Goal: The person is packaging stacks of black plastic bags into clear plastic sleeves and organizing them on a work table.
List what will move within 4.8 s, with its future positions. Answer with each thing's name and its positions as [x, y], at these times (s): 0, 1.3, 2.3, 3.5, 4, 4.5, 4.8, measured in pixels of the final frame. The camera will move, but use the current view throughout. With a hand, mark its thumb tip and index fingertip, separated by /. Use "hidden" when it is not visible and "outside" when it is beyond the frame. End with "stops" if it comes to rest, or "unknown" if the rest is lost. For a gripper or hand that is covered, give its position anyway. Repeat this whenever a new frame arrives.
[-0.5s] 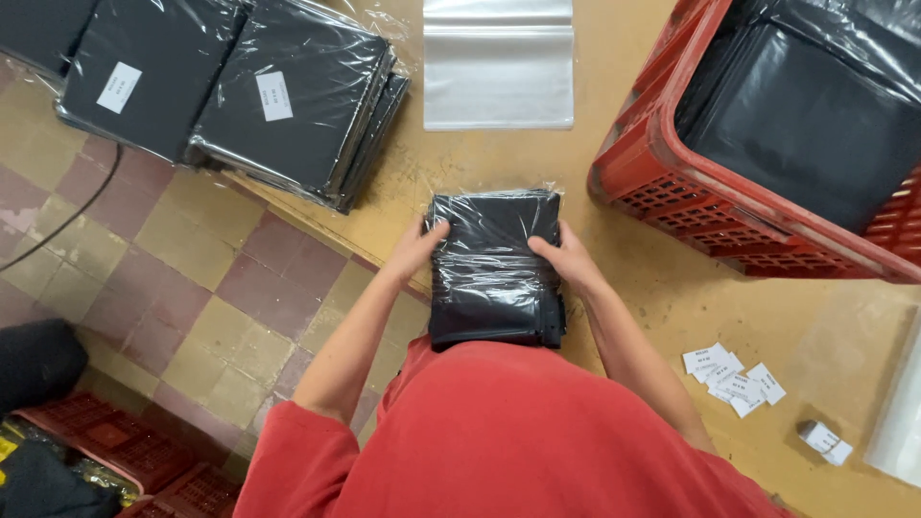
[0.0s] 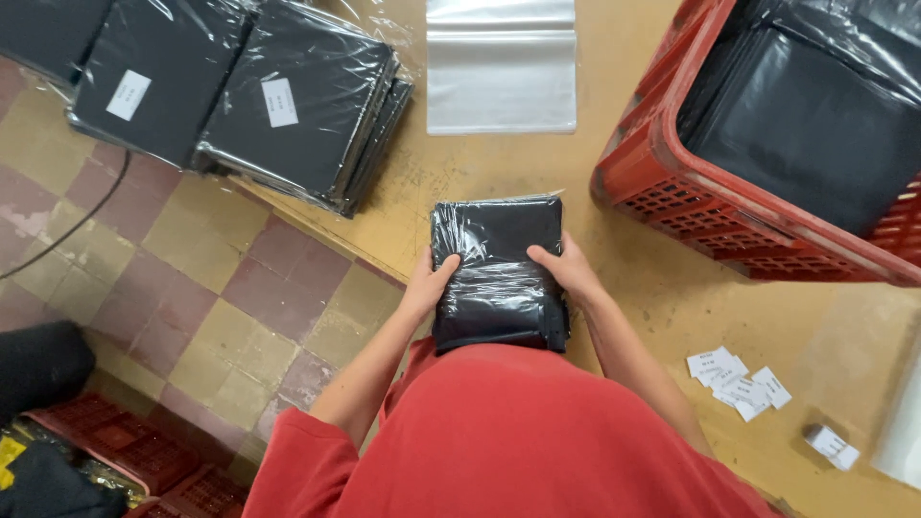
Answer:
stack of black bags in clear sleeve: [498, 273] [520, 215] [500, 227] [520, 257] [505, 236] [479, 238] [498, 251]
left hand: [460, 256]/[447, 244] [503, 288]/[486, 291] [546, 228]/[550, 229] [624, 242]/[610, 244] [550, 336]/[546, 328] [534, 371]/[536, 370] [542, 327]/[566, 300]
right hand: [522, 249]/[539, 233] [554, 267]/[523, 261] [541, 229]/[559, 213] [565, 281]/[578, 260] [557, 266]/[571, 239] [512, 270]/[541, 239] [636, 289]/[692, 269]

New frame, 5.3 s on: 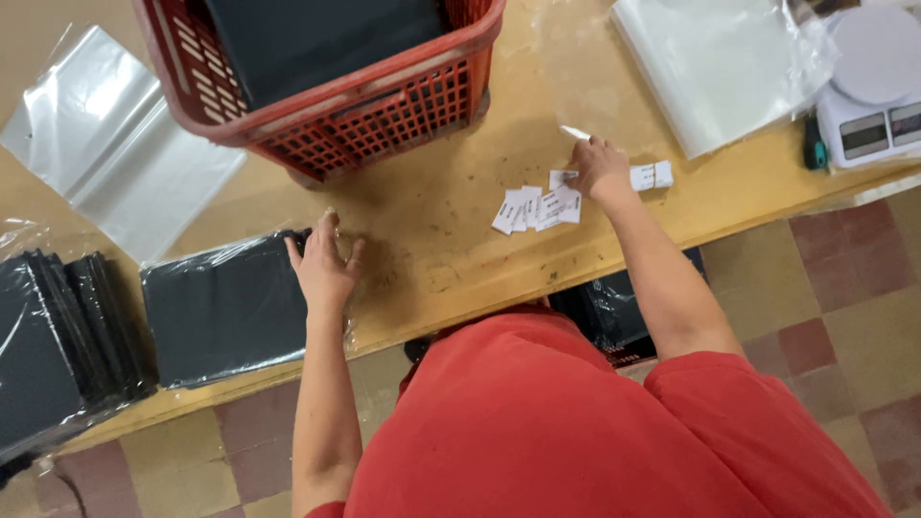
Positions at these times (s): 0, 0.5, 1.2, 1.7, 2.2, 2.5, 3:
stack of black bags in clear sleeve: [230, 309] [239, 303] [223, 315] [214, 333] [191, 326] [214, 318] [249, 303]
small white paper label: [566, 180] [568, 176] [455, 222] [258, 346] [229, 331] [242, 321] [242, 321]
left hand: [361, 243]/[334, 216] [353, 307]/[336, 306] [339, 308]/[336, 312] [338, 325]/[338, 322] [255, 316]/[246, 298] [241, 344]/[178, 318] [324, 268]/[290, 231]
right hand: [567, 182]/[576, 161] [573, 183]/[582, 173] [481, 207]/[461, 196] [270, 331]/[245, 319] [226, 314]/[210, 300] [269, 312]/[262, 272] [374, 338]/[375, 332]

